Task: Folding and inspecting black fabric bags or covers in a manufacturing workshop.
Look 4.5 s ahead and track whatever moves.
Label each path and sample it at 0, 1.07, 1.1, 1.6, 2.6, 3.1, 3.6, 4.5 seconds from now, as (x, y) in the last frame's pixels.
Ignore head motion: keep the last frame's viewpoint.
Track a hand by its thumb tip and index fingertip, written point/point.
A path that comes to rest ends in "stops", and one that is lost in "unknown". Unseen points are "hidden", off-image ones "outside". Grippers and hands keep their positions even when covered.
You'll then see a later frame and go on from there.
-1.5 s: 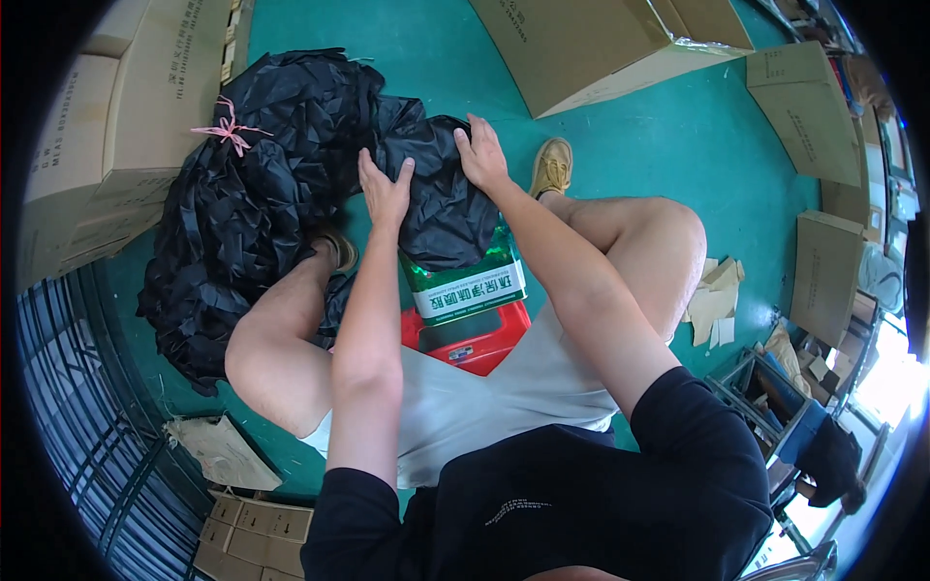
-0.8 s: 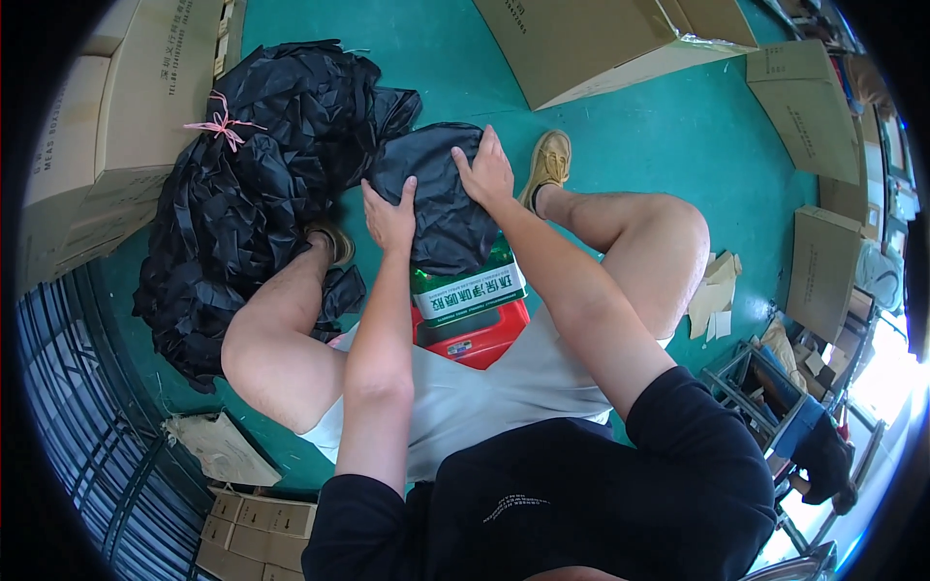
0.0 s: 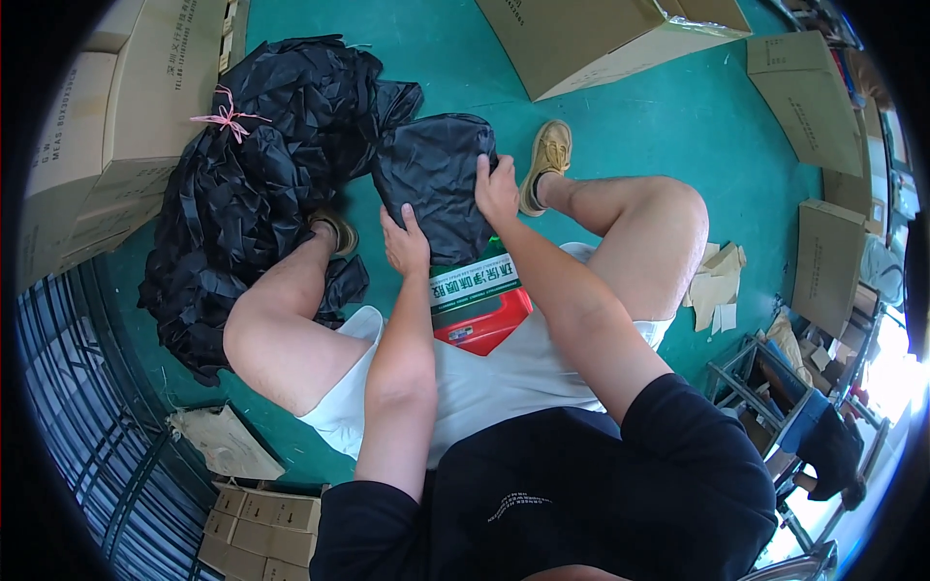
black fabric cover: (439, 184) (439, 164) (438, 163) (441, 161) (444, 156) stops
left hand: (407, 206)/(381, 208) (405, 191)/(380, 191) (403, 187)/(378, 187) (411, 189)/(382, 188) (352, 174)/(354, 182) (377, 156)/(390, 161) (414, 169)/(389, 158) (409, 165)/(388, 152)
right hand: (477, 164)/(501, 156) (491, 114)/(494, 130) (489, 112)/(494, 125) (477, 153)/(495, 133) (510, 97)/(511, 68) (519, 101)/(520, 72) (505, 107)/(505, 77) (486, 137)/(511, 118)

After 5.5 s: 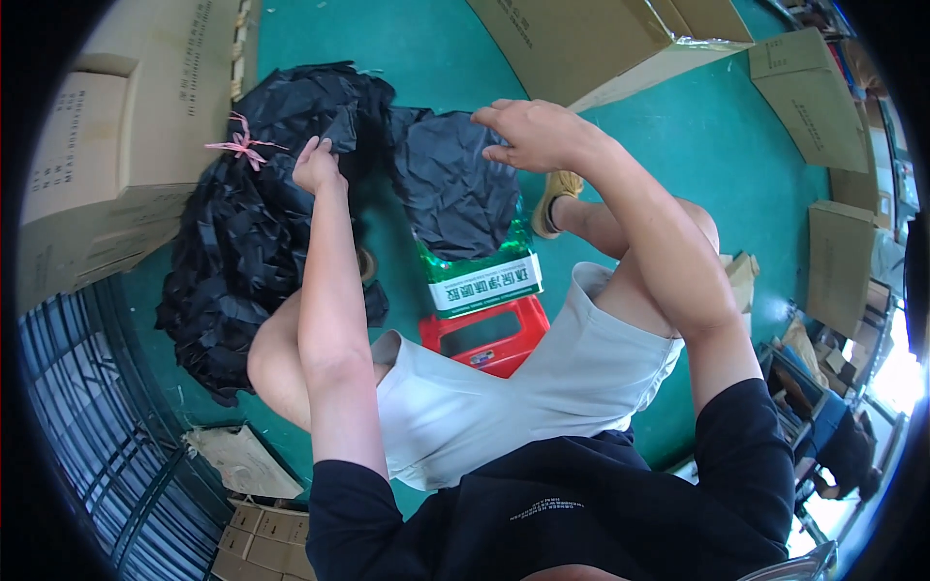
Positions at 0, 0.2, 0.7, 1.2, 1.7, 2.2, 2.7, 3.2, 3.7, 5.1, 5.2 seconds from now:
black fabric cover: (456, 186) (456, 186) (456, 186) (456, 186) (456, 186) (456, 186) (456, 186) (456, 186) (456, 186) (459, 156) (444, 145)
black fabric cover: (340, 134) (308, 121) (379, 172) (396, 93) (370, 73) (369, 93) (443, 59) (449, 73) (428, 50) (264, 135) (259, 145)
left hand: (328, 139)/(319, 136) (286, 115)/(277, 119) (279, 125)/(285, 98) (376, 120)/(362, 108) (249, 99)/(281, 68) (415, 171)/(420, 162) (241, 106)/(286, 78) (234, 120)/(354, 81) (336, 97)/(311, 50) (199, 128)/(189, 121) (196, 135)/(188, 127)
right hand: (491, 152)/(480, 121) (461, 150)/(452, 118) (387, 145)/(385, 129) (403, 79)/(390, 83) (464, 31)/(453, 39) (472, 20)/(379, 74) (561, 35)/(487, 5) (572, 57)/(491, 27) (516, 8)/outside (499, 113)/(508, 108) (472, 95)/(476, 86)

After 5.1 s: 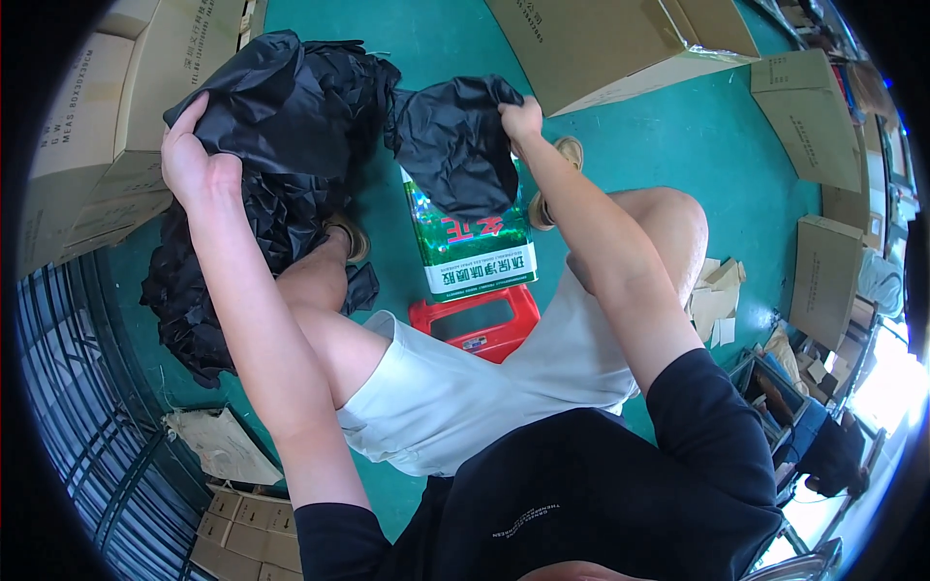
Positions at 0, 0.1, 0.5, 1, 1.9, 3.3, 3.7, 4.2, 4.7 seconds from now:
black fabric cover: (456, 145) (444, 132) (468, 168) (474, 192) hidden hidden hidden hidden hidden
black fabric cover: (269, 109) (263, 118) (263, 121) (279, 142) (350, 123) (430, 112) (402, 135) (376, 117) (364, 159)
left hand: (204, 96)/(194, 89) (200, 103)/(192, 95) (196, 99)/(195, 90) (223, 87)/(219, 78) (248, 95)/(222, 77) (363, 89)/(347, 64) (331, 124)/(363, 105) (261, 105)/(290, 70) (271, 109)/(322, 81)
right hand: (499, 105)/(508, 101) (475, 86)/(479, 77) (454, 231)/(443, 217) (474, 205)/(465, 183) (434, 93)/(389, 78) (466, 50)/(453, 38) (488, 109)/(470, 88) (459, 29)/(451, 36) (403, 155)/(371, 97)

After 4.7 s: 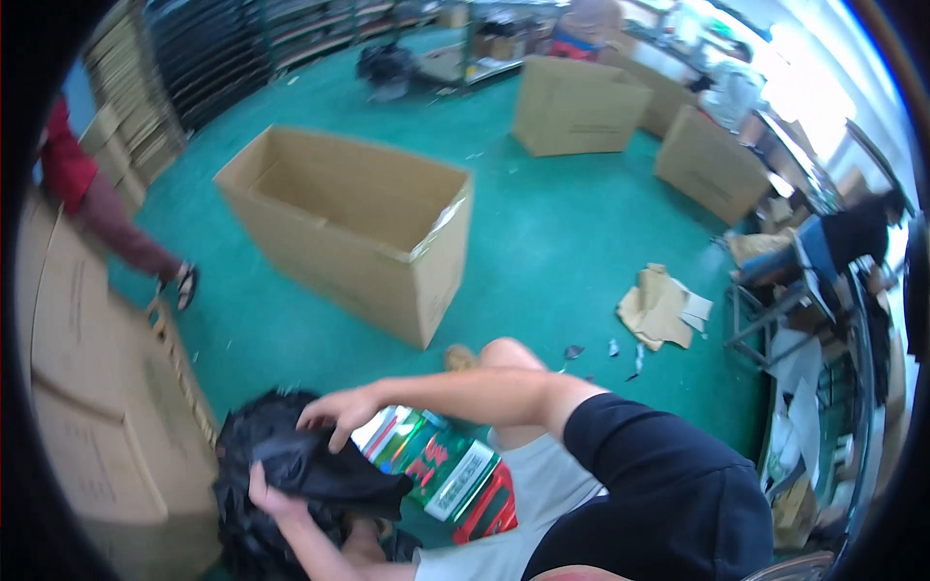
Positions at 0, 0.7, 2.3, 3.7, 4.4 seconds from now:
black fabric cover: (320, 465) (308, 447) (333, 424) (352, 404) (390, 407)
left hand: (253, 461)/(268, 435) (233, 456)/(226, 450) (243, 442)/(240, 433) (309, 429)/(314, 419) (344, 429)/(341, 430)
right hand: (336, 452)/(300, 427) (292, 375)/(293, 380) (338, 396)/(300, 394) (371, 365)/(367, 370) (409, 372)/(412, 370)

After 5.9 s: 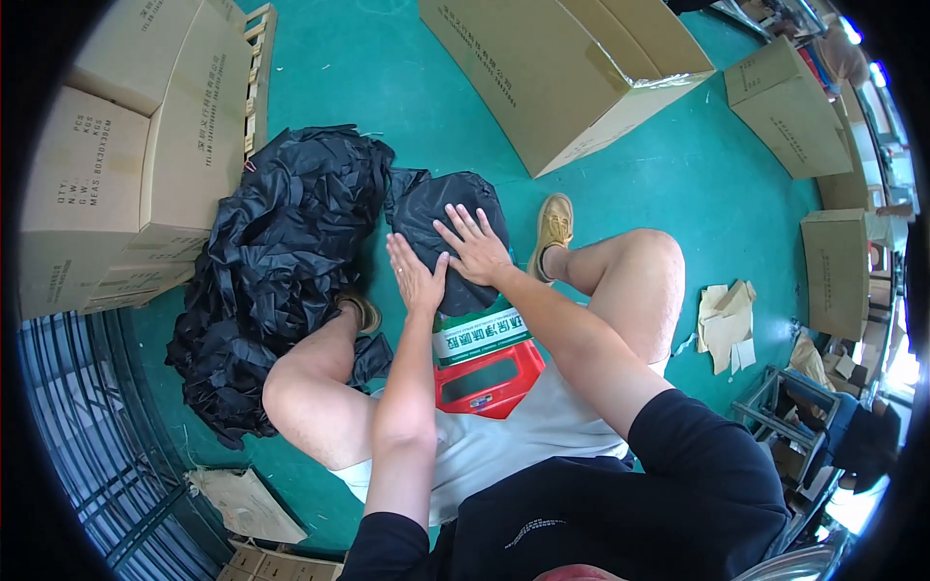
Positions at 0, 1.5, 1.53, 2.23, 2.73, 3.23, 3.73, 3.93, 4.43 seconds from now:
black fabric cover: (450, 240) (448, 237) (447, 238) (460, 288) stops
black fabric cover: hidden hidden hidden hidden (308, 225) (382, 179) (384, 210) (400, 186) (410, 195)
left hand: (445, 255)/(392, 239) (440, 263)/(394, 246) (439, 264)/(394, 250) (391, 254)/(366, 251) (275, 251)/(274, 241) (329, 230)/(308, 257) (341, 194)/(318, 194) (344, 193)/(329, 161) (374, 189)/(344, 152)
right hand: (446, 259)/(440, 221) (482, 214)/(504, 197) (481, 217)/(503, 201) (439, 208)/(445, 184) (492, 218)/(486, 195) (496, 90)/(491, 69) (441, 209)/(413, 164) (453, 167)/(438, 145) (436, 184)/(445, 131)

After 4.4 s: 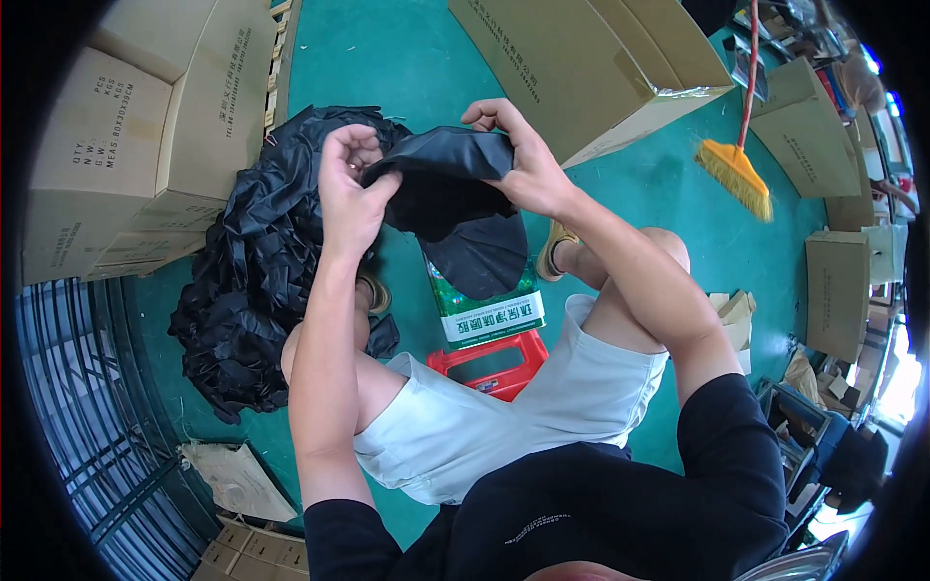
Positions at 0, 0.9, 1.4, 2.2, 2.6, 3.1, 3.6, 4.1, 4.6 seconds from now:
black fabric cover: (440, 179) (426, 199) (438, 186) (453, 185) (421, 180) (434, 191) (426, 168) (461, 163) (472, 190)
left hand: (406, 170)/(379, 132) (341, 133)/(374, 137) (367, 142)/(383, 151) (356, 143)/(391, 147) (312, 142)/(351, 133) (351, 204)/(378, 139) (307, 146)/(342, 118) (370, 144)/(390, 142) (416, 182)/(422, 185)
right hand: (466, 170)/(478, 121) (482, 127)/(471, 133) (490, 112)/(475, 124) (504, 119)/(481, 124) (514, 159)/(493, 145) (536, 136)/(488, 105) (517, 97)/(505, 112) (528, 120)/(518, 120) (513, 159)/(513, 161)

